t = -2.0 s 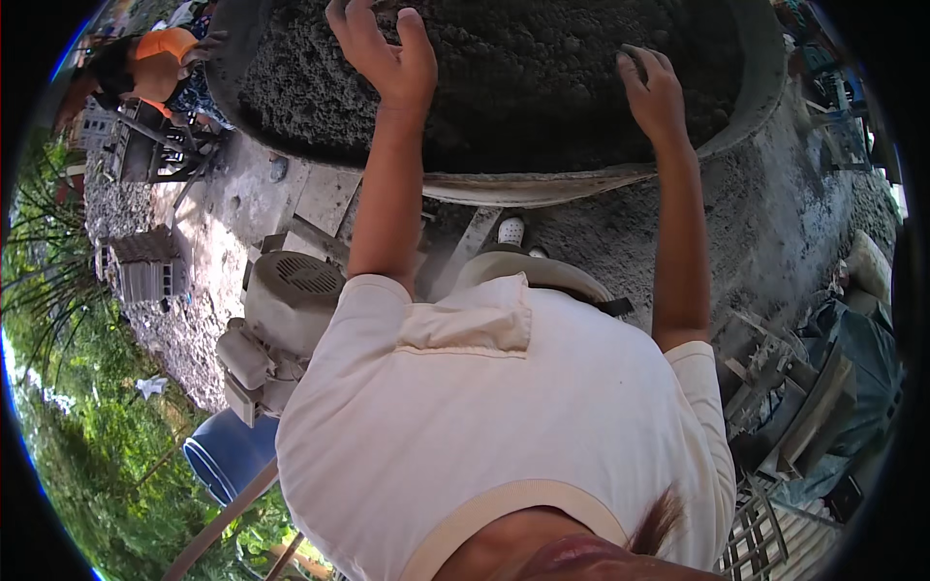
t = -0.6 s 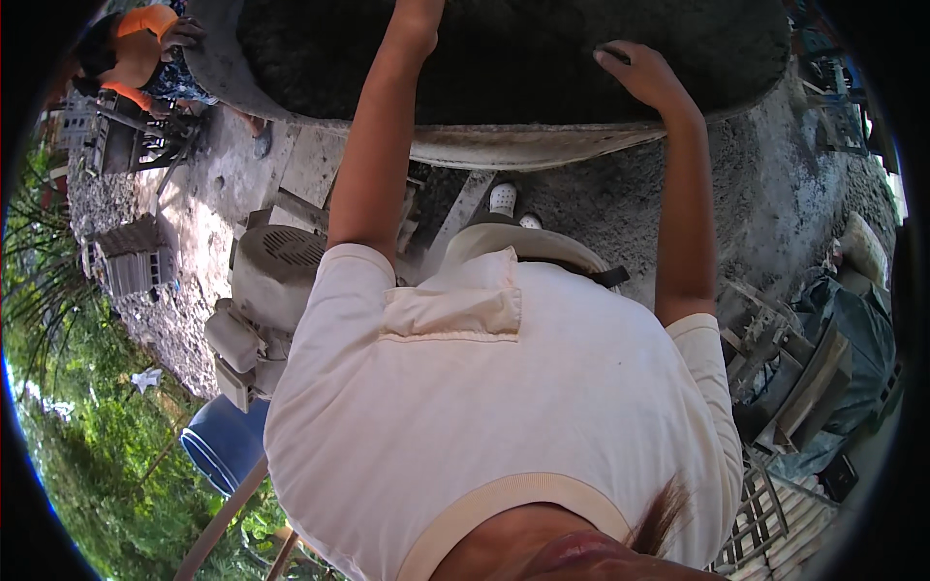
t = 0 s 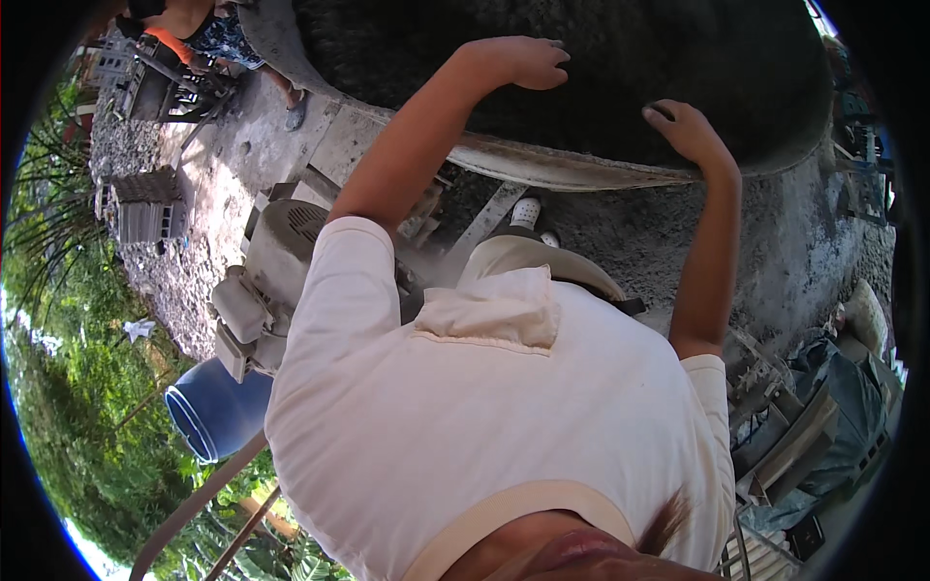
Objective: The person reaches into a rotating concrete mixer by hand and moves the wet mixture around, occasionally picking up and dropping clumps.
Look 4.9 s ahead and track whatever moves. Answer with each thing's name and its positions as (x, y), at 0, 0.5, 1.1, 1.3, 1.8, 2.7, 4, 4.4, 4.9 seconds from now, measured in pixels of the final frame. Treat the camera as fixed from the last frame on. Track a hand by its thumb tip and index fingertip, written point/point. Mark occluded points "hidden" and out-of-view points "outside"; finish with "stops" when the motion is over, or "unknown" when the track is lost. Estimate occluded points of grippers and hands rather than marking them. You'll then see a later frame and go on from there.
cement-coated lump: hidden hidden hidden hidden (424, 77) (460, 59) (595, 89) hidden hidden
left hand: (558, 73)/(559, 52) (400, 42)/(396, 41) (437, 78)/(436, 84) (431, 83)/(434, 90) (416, 83)/(427, 89) (435, 85)/(465, 80) (684, 212)/(688, 167) (442, 72)/(428, 36) (460, 72)/(447, 50)
right hand: (646, 111)/(655, 107) (641, 105)/(648, 98) (568, 114)/(572, 111) (561, 116)/(560, 114) (685, 33)/(683, 28) (711, 51)/(706, 42) (681, 101)/(654, 77) (860, 126)/(856, 127) unknown

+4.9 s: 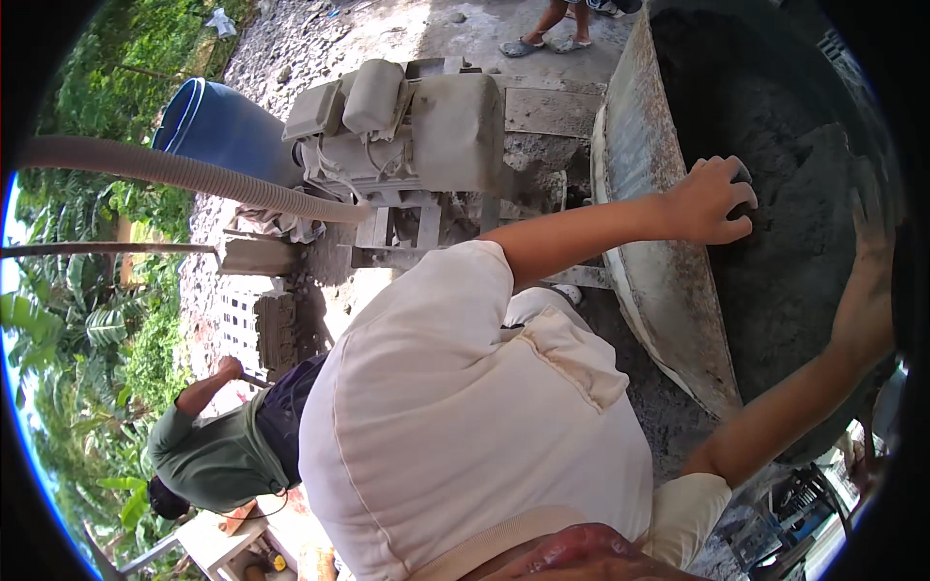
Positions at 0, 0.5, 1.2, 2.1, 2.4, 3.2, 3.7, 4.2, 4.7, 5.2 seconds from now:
cement-coated lump: hidden hidden hidden hidden hidden (735, 320) (712, 349) (752, 338) (740, 350) (786, 378)
left hand: (745, 229)/(750, 209) (754, 220)/(761, 208) (718, 116)/(721, 111) (721, 142)/(724, 144) (722, 112)/(713, 112) (704, 200)/(703, 199) (699, 251)/(683, 244) (688, 150)/(670, 135) (683, 180)/(661, 162) (714, 198)/(705, 186)

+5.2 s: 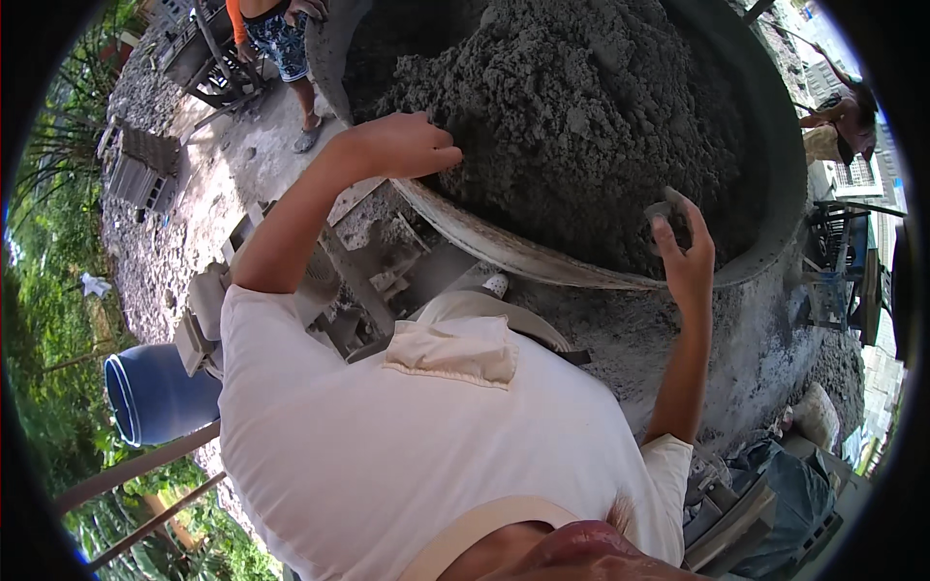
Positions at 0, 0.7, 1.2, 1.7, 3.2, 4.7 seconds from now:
cement-coated lump: (664, 222) (519, 201) (598, 195) hidden hidden hidden
left hand: (442, 170)/(433, 164) (467, 216)/(464, 217) (570, 180)/(586, 143) (483, 166)/(481, 150) (426, 123)/(427, 117) (539, 187)/(516, 216)
right hand: (650, 216)/(662, 193) (511, 208)/(513, 174) (603, 163)/(580, 153) (648, 118)/(570, 30) (557, 213)/(552, 201) (563, 255)/(553, 228)

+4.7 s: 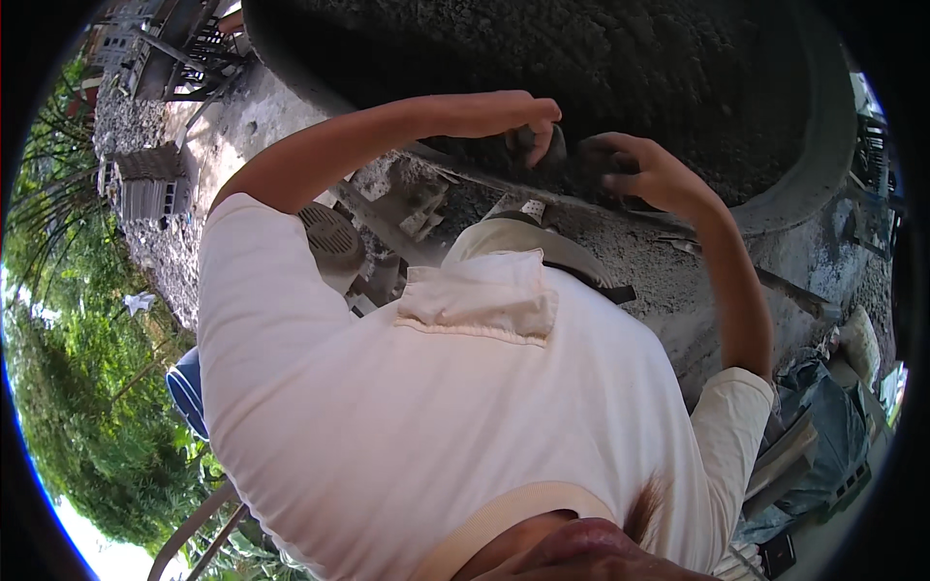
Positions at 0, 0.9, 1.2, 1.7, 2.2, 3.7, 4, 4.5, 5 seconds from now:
rough cement-coated lump: hidden hidden hidden hidden hidden (434, 25) (421, 52) (451, 67) (449, 45)
left hand: (558, 116)/(536, 151) (545, 101)/(523, 66) (453, 139)/(456, 99) (304, 20)/outside (467, 59)/(469, 57) (433, 12)/(438, 29) (408, 68)/(421, 68) (435, 96)/(463, 81) (446, 67)/(475, 48)
right hand: (598, 191)/(584, 156) (760, 45)/outside (551, 55)/outside (787, 163)/(786, 142) (649, 106)/(654, 92) (720, 96)/(730, 97) (707, 102)/(710, 99) (574, 140)/(557, 121) (540, 134)/(530, 120)

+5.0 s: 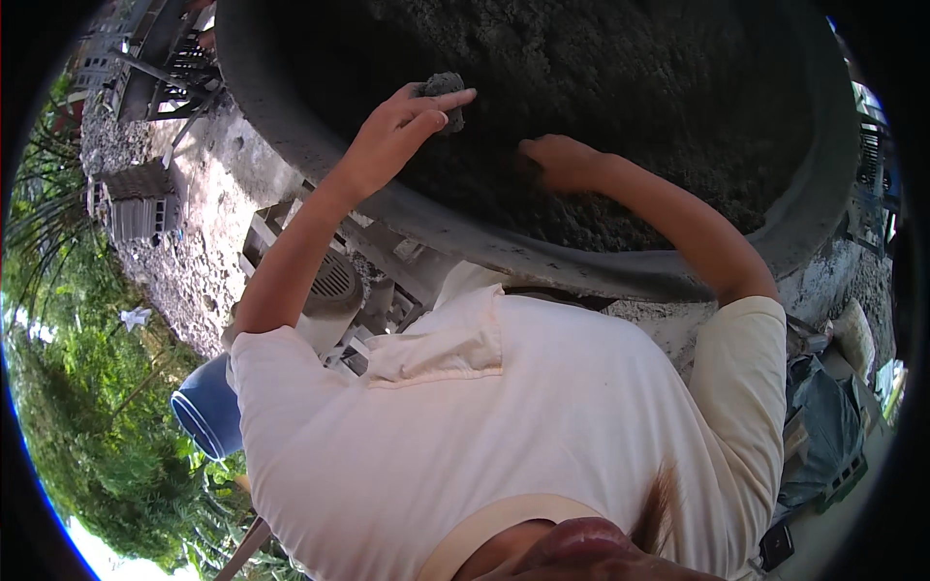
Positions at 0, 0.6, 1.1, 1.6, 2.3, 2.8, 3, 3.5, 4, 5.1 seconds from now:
rough cement-coated lump: (443, 100) (577, 187) (573, 170) hidden hidden hidden hidden hidden hidden hidden
cement-coated lump: hidden (641, 205) (765, 261) hidden hidden hidden hidden hidden hidden hidden
rounded gray lump: hidden hidden hidden hidden hidden hidden hidden hidden (671, 150) (668, 189)
left hand: (441, 128)/(471, 102) (589, 220)/(581, 208) (590, 247)/(596, 201) (497, 142)/(493, 126) (418, 163)/(423, 130) (467, 66)/(458, 20) (493, 62)/(494, 21) (481, 112)/(489, 84) (485, 108)/(495, 83) (503, 109)/(503, 91)
right hand: (536, 174)/(525, 156) (644, 208)/(633, 184) (785, 250)/(775, 223) (700, 159)/(662, 27) (737, 225)/(737, 200) (642, 238)/(649, 212) (656, 226)/(660, 203) (706, 149)/(712, 134) (664, 157)/(673, 149) (662, 204)/(662, 176)

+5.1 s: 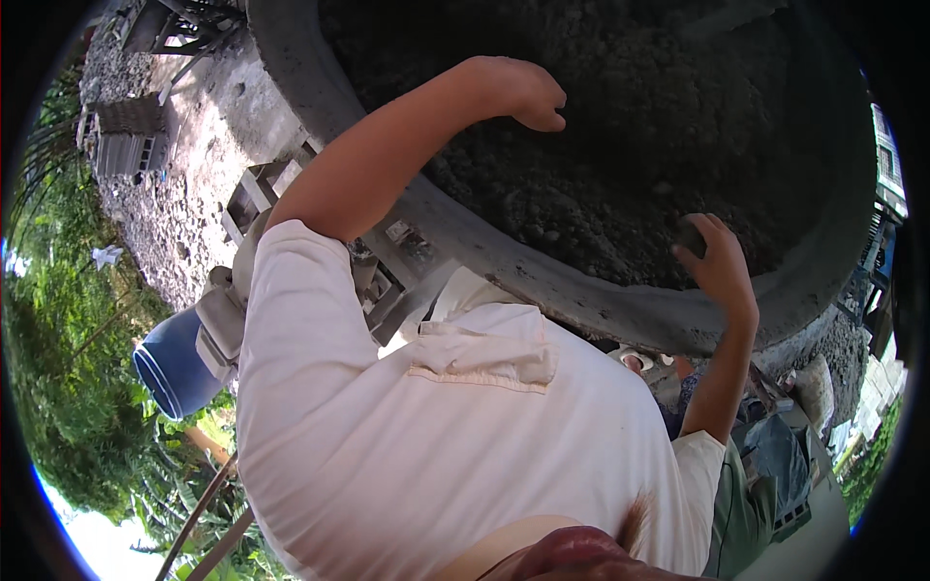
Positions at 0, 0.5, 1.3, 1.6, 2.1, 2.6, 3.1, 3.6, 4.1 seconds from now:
rounded gray lump: (690, 238) (702, 217) (707, 212) (707, 212) (714, 202) (728, 198) (792, 224) (809, 242) (726, 203)
left hand: (550, 120)/(550, 100) (467, 15)/outside (476, 18)/outside (537, 91)/(534, 52) (463, 27)/outside (538, 260)/(569, 228) (583, 321)/(625, 295) (526, 217)/(570, 193) (534, 83)/(532, 77)
right hand: (681, 251)/(687, 224) (689, 230)/(704, 209) (692, 224)/(710, 218) (690, 224)/(709, 217) (700, 212)/(716, 200) (712, 194)/(734, 174) (792, 214)/(805, 208) (806, 225)/(823, 232) (719, 200)/(733, 180)

